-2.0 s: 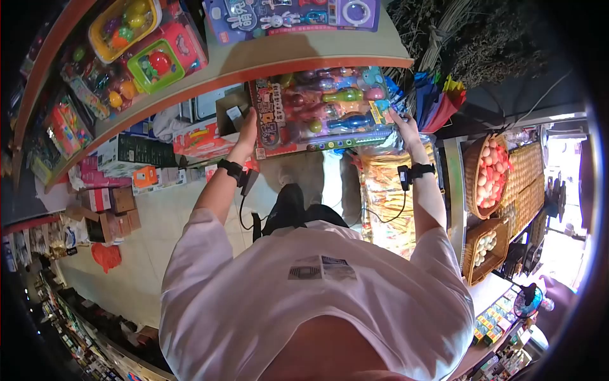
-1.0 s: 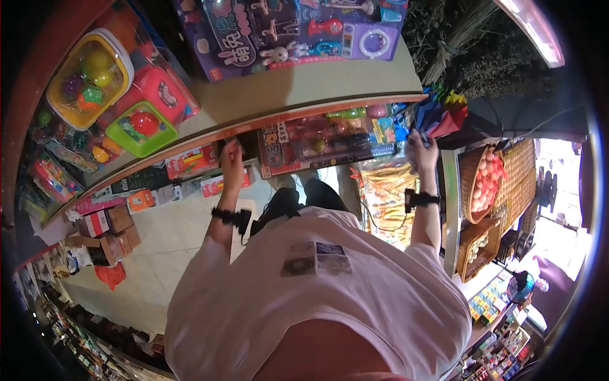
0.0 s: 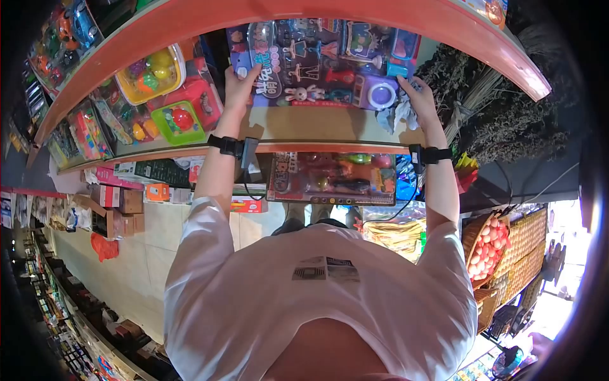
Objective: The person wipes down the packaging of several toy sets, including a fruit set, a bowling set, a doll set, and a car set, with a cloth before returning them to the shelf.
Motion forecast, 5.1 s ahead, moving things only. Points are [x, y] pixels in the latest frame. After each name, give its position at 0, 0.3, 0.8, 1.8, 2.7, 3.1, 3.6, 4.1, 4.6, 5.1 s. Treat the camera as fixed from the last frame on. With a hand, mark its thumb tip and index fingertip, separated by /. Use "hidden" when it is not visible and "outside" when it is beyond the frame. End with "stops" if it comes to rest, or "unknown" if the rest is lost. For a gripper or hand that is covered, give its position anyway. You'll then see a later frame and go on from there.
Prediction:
purple bunny doll set package: [322, 59] [327, 71] [332, 136] [300, 163] [298, 166] [292, 172] stops
gray-blue cleaning cloth: [400, 112] [416, 132] [433, 181] [366, 200] [221, 197] [264, 177] [322, 191] [301, 184] [299, 158] [283, 171]
left hand: [260, 66]/[244, 65] [242, 84]/[235, 78] [234, 169]/[243, 154] [201, 201]/[230, 186] [192, 199]/[224, 190] [196, 194]/[224, 181] [198, 190]/[222, 178] [200, 190]/[226, 178] stops
right hand: [402, 79]/[402, 81] [421, 93]/[423, 95] [427, 150]/[427, 149] [387, 200]/[392, 172] [239, 233]/[218, 213] [269, 218]/[255, 192] [331, 212]/[328, 189] [289, 205]/[293, 191] [286, 179]/[297, 160] [300, 193]/[284, 173]

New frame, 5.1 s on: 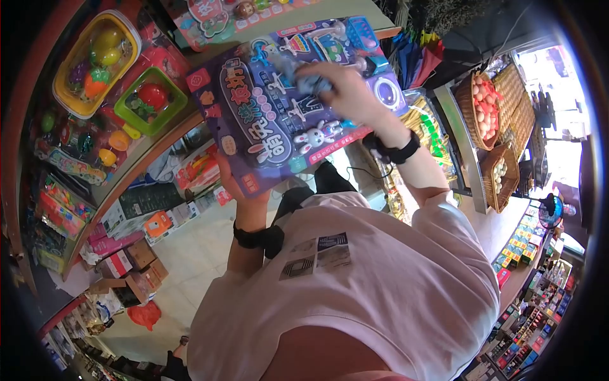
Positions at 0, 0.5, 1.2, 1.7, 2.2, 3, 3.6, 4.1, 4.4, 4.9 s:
purple bunny doll set package: [295, 97] [290, 99] [290, 95] [298, 94] [307, 95] [319, 88] [321, 81] [323, 76] [323, 72] [314, 74]
gray-blue cleaning cloth: [300, 74] [342, 36] [337, 46] [261, 23] [345, 47] [405, 64] [409, 63] [412, 61] [424, 60] [352, 82]
left hand: [216, 154]/[235, 124] [217, 159]/[235, 126] [218, 164]/[242, 126] [228, 161]/[239, 126] [228, 157]/[238, 132] [226, 157]/[234, 137] [318, 149]/[318, 128] [321, 135]/[315, 116] [330, 131]/[319, 111] [330, 130]/[325, 113]
right hand: [327, 89]/[303, 73] [341, 66]/[331, 39] [342, 67]/[330, 40] [302, 47]/[278, 32] [381, 63]/[354, 50] [392, 63]/[384, 61] [395, 64]/[388, 61] [401, 60]/[391, 58] [427, 46]/[424, 39] [375, 119]/[357, 107]

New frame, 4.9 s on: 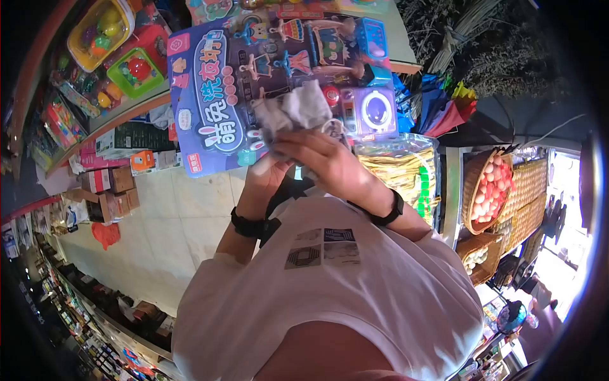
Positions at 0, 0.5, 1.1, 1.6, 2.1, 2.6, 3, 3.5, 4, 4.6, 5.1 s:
purple bunny doll set package: [284, 88] [285, 87] [293, 87] [291, 87] [294, 88] [291, 85] [295, 86] [294, 90] [285, 92] [269, 95] [242, 106]
gray-blue cleaning cloth: [295, 112] [349, 77] [357, 27] [361, 54] [361, 67] [395, 44] [389, 54] [409, 121] [407, 136] [328, 146] [272, 157]
left hand: [275, 150]/[280, 131] [283, 147]/[282, 123] [277, 143]/[279, 124] [275, 145]/[280, 125] [274, 145]/[279, 125] [278, 144]/[279, 122] [279, 145]/[281, 123] [278, 146]/[279, 123] [283, 149]/[290, 123] [290, 153]/[294, 138] [261, 172]/[266, 143]
right hand: [308, 160]/[282, 143] [371, 109]/[355, 90] [375, 49]/[355, 26] [364, 91]/[350, 67] [378, 94]/[363, 75] [414, 52]/[405, 41] [379, 39]/[372, 34] [409, 112]/[400, 108] [410, 145]/[414, 126] [322, 182]/[318, 140] [294, 187]/[279, 154]

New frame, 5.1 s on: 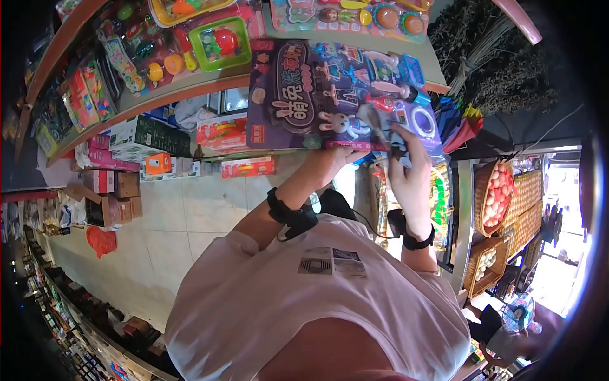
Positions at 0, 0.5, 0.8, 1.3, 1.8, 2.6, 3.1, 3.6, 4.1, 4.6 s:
purple bunny doll set package: [344, 93] [339, 93] [362, 81] [355, 103] [325, 121] [319, 116] [335, 126] [313, 125] [309, 103] [338, 83]
gray-blue cleaning cloth: [385, 131] [387, 136] [384, 185] [396, 180] [401, 149] [302, 118] [310, 81] [329, 70] [302, 171] [379, 142]
left hand: [356, 152]/[359, 128] [352, 175]/[358, 164] [342, 195]/[346, 136] [251, 145]/[247, 119] [260, 178]/[272, 155] [262, 172]/[270, 148] [279, 182]/[286, 156] [261, 192]/[267, 167] [266, 175]/[273, 150] [309, 158]/[305, 96]
right hand: [398, 158]/[396, 127] [376, 173]/[372, 141] [382, 184]/[392, 160] [400, 146]/[400, 136] [401, 127]/[406, 116] [322, 160]/[306, 141] [310, 130]/[288, 102] [348, 105]/[334, 72] [304, 209]/[295, 187] [368, 179]/[374, 178]

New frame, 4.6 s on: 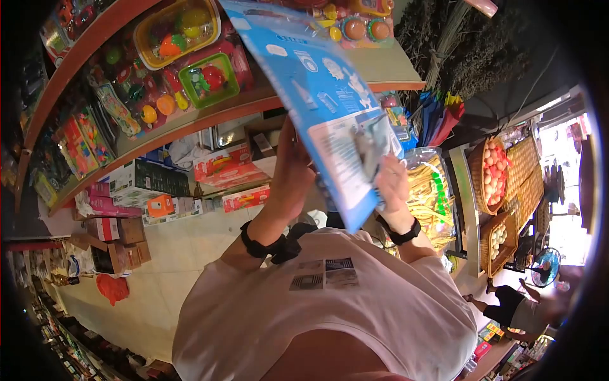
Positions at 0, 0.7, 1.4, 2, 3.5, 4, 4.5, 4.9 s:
bowling toy set package: [393, 114] [393, 114] [393, 114] [393, 114] [355, 141] [347, 123] [362, 31] [341, 23]
purple bunny doll set package: [324, 100] [357, 54] [323, 19] [329, 25] [328, 29] [328, 29] hidden hidden
gray-blue cleaning cloth: [371, 145] [459, 96] [406, 22] [412, 25] [411, 153] [416, 151] [434, 72] [408, 57]
left hand: [315, 167]/[299, 116] [268, 70]/[252, 57] [272, 18]/[257, 14] [279, 32]/[262, 23] [317, 168]/[303, 164] [290, 166]/[269, 153] [285, 61]/[262, 47] [277, 49]/[261, 38]
right hand: [368, 180]/[374, 177] [456, 79]/[455, 70] [402, 11]/[399, 7] [416, 7]/[413, 7] [403, 147]/[403, 139] [413, 147]/[418, 132] [426, 64]/[430, 48] [401, 47]/[405, 35]

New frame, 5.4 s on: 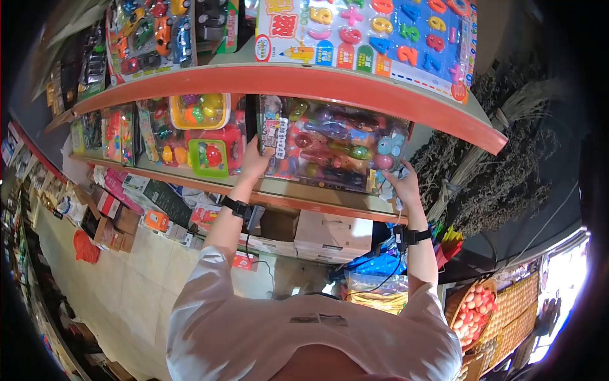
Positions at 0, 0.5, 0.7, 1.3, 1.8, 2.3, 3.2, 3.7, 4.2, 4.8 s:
gray-blue cleaning cloth: [390, 185] [394, 191] [392, 191] [396, 189] [385, 210] [293, 241] [187, 119] [199, 67] [193, 50] [152, 208]
toy car set package: [150, 30] [150, 30] [150, 30] [150, 30] [150, 30] [150, 30] [150, 30] [142, 30] [135, 17] [105, 134]
left hand: [271, 150]/[263, 135] [273, 160]/[262, 143] [274, 163]/[266, 148] [272, 170]/[261, 153] [256, 227]/[249, 211] [221, 283]/[218, 270] [91, 87]/[97, 81] [101, 57]/[109, 56] [81, 58]/[89, 47] [77, 172]/[78, 156]
right hand: [384, 174]/[399, 160] [389, 177]/[404, 163] [387, 179]/[397, 167] [392, 178]/[406, 166] [376, 208]/[378, 198] [283, 239]/[288, 243] [175, 69]/[187, 56] [178, 36]/[210, 20] [177, 25]/[202, 18] [149, 177]/[154, 177]

